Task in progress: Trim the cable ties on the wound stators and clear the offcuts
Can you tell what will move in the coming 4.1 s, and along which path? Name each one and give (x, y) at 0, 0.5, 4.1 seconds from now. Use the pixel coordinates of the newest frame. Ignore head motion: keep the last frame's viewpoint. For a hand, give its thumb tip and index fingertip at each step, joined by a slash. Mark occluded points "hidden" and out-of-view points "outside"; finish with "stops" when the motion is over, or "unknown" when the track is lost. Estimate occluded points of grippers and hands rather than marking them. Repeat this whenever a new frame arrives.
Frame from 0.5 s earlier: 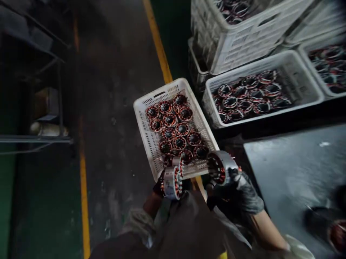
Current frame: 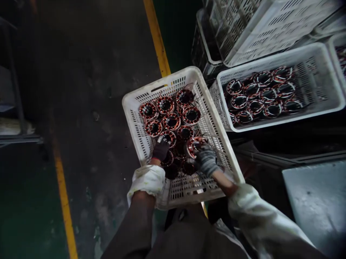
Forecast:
left hand: (166, 148)/(170, 144) (177, 144)/(173, 145) outside
right hand: (188, 158)/(192, 153) (192, 169)/(191, 164) outside

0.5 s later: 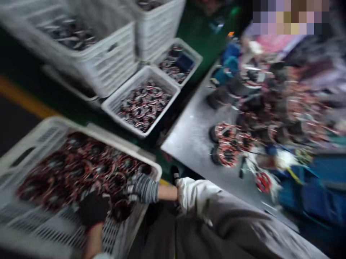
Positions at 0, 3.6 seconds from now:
left hand: (108, 189)/(107, 193) (199, 151)/(193, 145)
right hand: (131, 199)/(129, 194) (249, 146)/(242, 140)

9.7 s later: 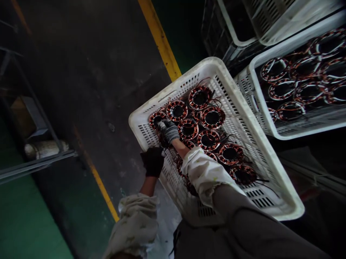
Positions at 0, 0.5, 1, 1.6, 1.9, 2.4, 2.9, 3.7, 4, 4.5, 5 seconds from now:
white perforated plastic crate of stators: (208, 144) (210, 140) (203, 145) (203, 145) (204, 145) (200, 154) (198, 161) (199, 155) (198, 154) (192, 150) (190, 146)
left hand: (160, 153)/(161, 151) (160, 150)/(160, 150) (154, 150)/(156, 148) (155, 148)/(156, 148) (153, 149)/(156, 149) (153, 149)/(154, 148) (151, 146)/(150, 148) (150, 152)/(152, 146) (153, 156)/(155, 149) (152, 152)/(150, 149) (153, 153)/(151, 150)

